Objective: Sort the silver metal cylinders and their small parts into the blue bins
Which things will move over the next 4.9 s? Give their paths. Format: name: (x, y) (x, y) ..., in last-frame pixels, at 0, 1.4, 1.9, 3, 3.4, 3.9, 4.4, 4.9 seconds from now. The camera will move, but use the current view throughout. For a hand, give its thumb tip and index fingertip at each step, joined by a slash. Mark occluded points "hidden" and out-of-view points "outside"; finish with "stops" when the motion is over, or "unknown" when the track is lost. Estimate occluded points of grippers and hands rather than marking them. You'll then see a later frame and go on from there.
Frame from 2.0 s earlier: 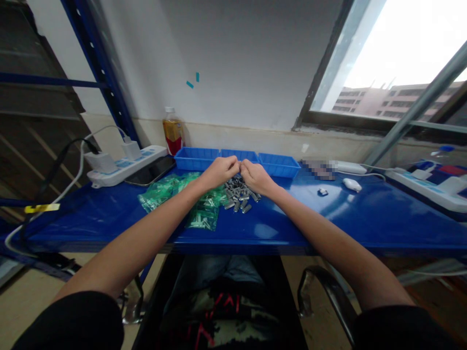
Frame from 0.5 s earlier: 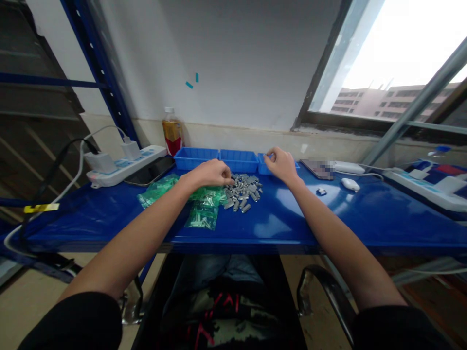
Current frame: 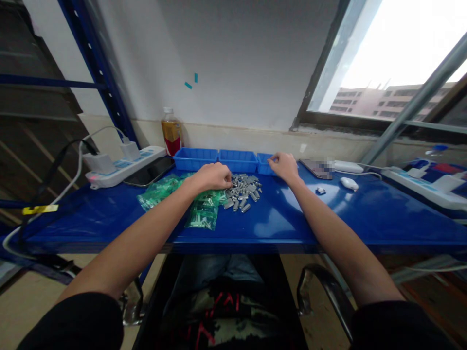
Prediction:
silver metal cylinder: hidden (240, 160) (240, 161) (266, 155) hidden hidden hidden hidden
silver metal cylinder: hidden hidden hidden hidden hidden (231, 180) (238, 161) (239, 163)
left hand: (229, 185)/(227, 186) (236, 167)/(239, 161) (238, 164)/(237, 163) (230, 183)/(231, 183) (231, 185)/(231, 184) (231, 181)/(231, 181) (236, 162)/(234, 162) (238, 165)/(236, 164)
right hand: (269, 160)/(271, 161) (241, 165)/(243, 168) (241, 162)/(240, 162) (265, 157)/(267, 154) (260, 158)/(262, 155) (259, 158)/(261, 155) (237, 169)/(239, 167) (240, 168)/(239, 167)

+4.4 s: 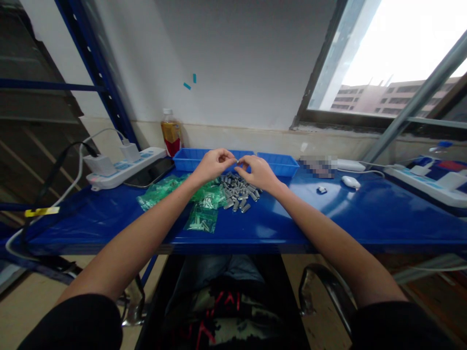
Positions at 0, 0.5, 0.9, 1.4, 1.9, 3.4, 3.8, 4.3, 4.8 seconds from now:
silver metal cylinder: (237, 161) (238, 163) (239, 162) (239, 164) (239, 160) (265, 157) hidden hidden hidden
left hand: (236, 162)/(234, 162) (237, 165)/(235, 164) (236, 163)/(230, 162) (236, 167)/(236, 166) (236, 164)/(236, 164) (224, 182)/(234, 187) (226, 185)/(233, 189) (226, 187)/(233, 190) (229, 188)/(232, 191)
right hand: (237, 169)/(238, 167) (240, 168)/(239, 167) (242, 166)/(241, 167) (241, 166)/(241, 173) (240, 166)/(238, 164) (263, 158)/(263, 159) (265, 161)/(265, 160) (264, 173)/(259, 172) (268, 173)/(261, 174)

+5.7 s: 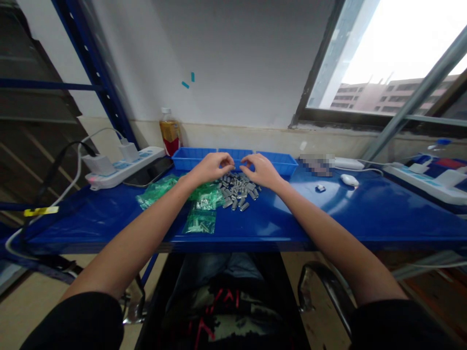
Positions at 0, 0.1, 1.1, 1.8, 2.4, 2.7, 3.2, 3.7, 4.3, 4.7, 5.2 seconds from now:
silver metal cylinder: (233, 166) (235, 164) (241, 166) (239, 168) (240, 165) (240, 167) (237, 161) (239, 160) (238, 159) (243, 159) hidden
left hand: (233, 168)/(233, 169) (233, 166)/(234, 166) (229, 158)/(233, 158) (235, 167)/(238, 157) (235, 170)/(239, 166) (237, 171)/(238, 169) (236, 165)/(237, 164) (240, 163)/(236, 164) (237, 161)/(237, 164) (238, 167)/(235, 177) (238, 191)/(228, 190)
right hand: (242, 168)/(242, 165) (238, 169)/(238, 165) (243, 168)/(244, 168) (241, 170)/(242, 170) (241, 170)/(241, 172) (243, 170)/(237, 170) (238, 169)/(235, 165) (241, 166)/(239, 161) (239, 164)/(239, 158) (245, 160)/(247, 162) (271, 155)/(277, 153)

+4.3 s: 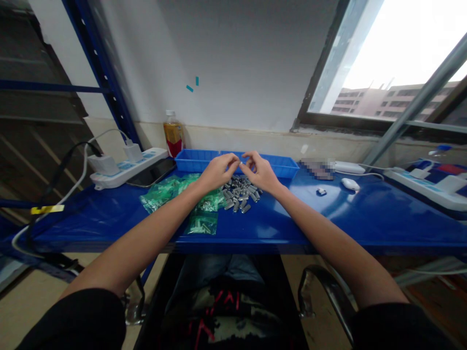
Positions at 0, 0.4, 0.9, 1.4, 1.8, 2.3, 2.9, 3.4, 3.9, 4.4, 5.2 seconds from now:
silver metal cylinder: hidden hidden hidden hidden (232, 180) (237, 166) (240, 162) (240, 163) (241, 162) (239, 163) hidden
left hand: (239, 164)/(239, 167) (240, 169)/(237, 179) (239, 193)/(229, 192) (235, 192)/(229, 193) (231, 179)/(232, 183) (235, 164)/(234, 168) (236, 169)/(240, 161) (237, 165)/(238, 167) (239, 168)/(240, 165) (238, 162)/(235, 173) (239, 193)/(241, 191)
right hand: (241, 166)/(241, 161) (247, 163)/(249, 165) (272, 158)/(278, 156) (255, 163)/(260, 160) (253, 164)/(255, 161) (240, 170)/(239, 167) (243, 165)/(241, 166) (241, 168)/(240, 164) (241, 163)/(243, 168) (241, 169)/(241, 168) (270, 159)/(272, 155)

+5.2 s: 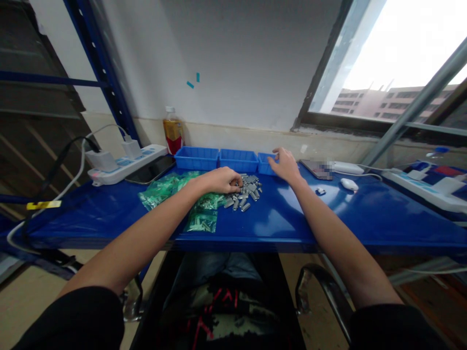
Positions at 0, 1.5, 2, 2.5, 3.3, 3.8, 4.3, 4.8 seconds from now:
silver metal cylinder: (239, 187) (239, 165) (238, 166) (237, 164) (241, 162) (241, 161) (273, 155) hidden
left hand: (239, 191)/(240, 189) (235, 170)/(239, 165) (236, 168)/(235, 168) (236, 165)/(234, 170) (239, 170)/(241, 164) (239, 163)/(241, 167) (233, 182)/(239, 183) (231, 184)/(235, 186)
right hand: (270, 158)/(272, 154) (242, 170)/(240, 171) (240, 171)/(238, 169) (243, 169)/(237, 168) (244, 165)/(242, 166) (243, 166)/(239, 164) (273, 155)/(272, 157) (268, 157)/(269, 157)

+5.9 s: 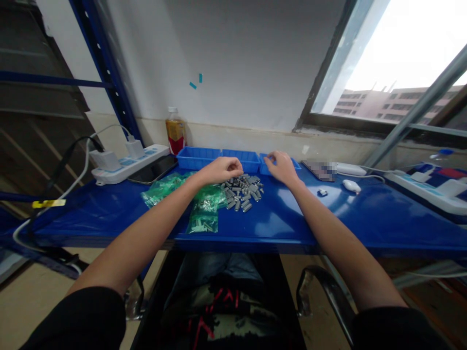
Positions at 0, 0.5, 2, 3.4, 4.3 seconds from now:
green plastic bag of small parts: (206, 209) (206, 209) (213, 193) (201, 188) (196, 181)
silver metal cylinder: (240, 171) (233, 159) (215, 142) (188, 124) (231, 154)
left hand: (242, 173)/(241, 174) (234, 160)/(232, 160) (216, 143)/(216, 144) (189, 122)/(188, 123) (232, 154)/(230, 158)
right hand: (266, 159)/(266, 160) (246, 185)/(238, 189) (225, 190)/(208, 177) (211, 196)/(192, 177) (234, 161)/(233, 156)

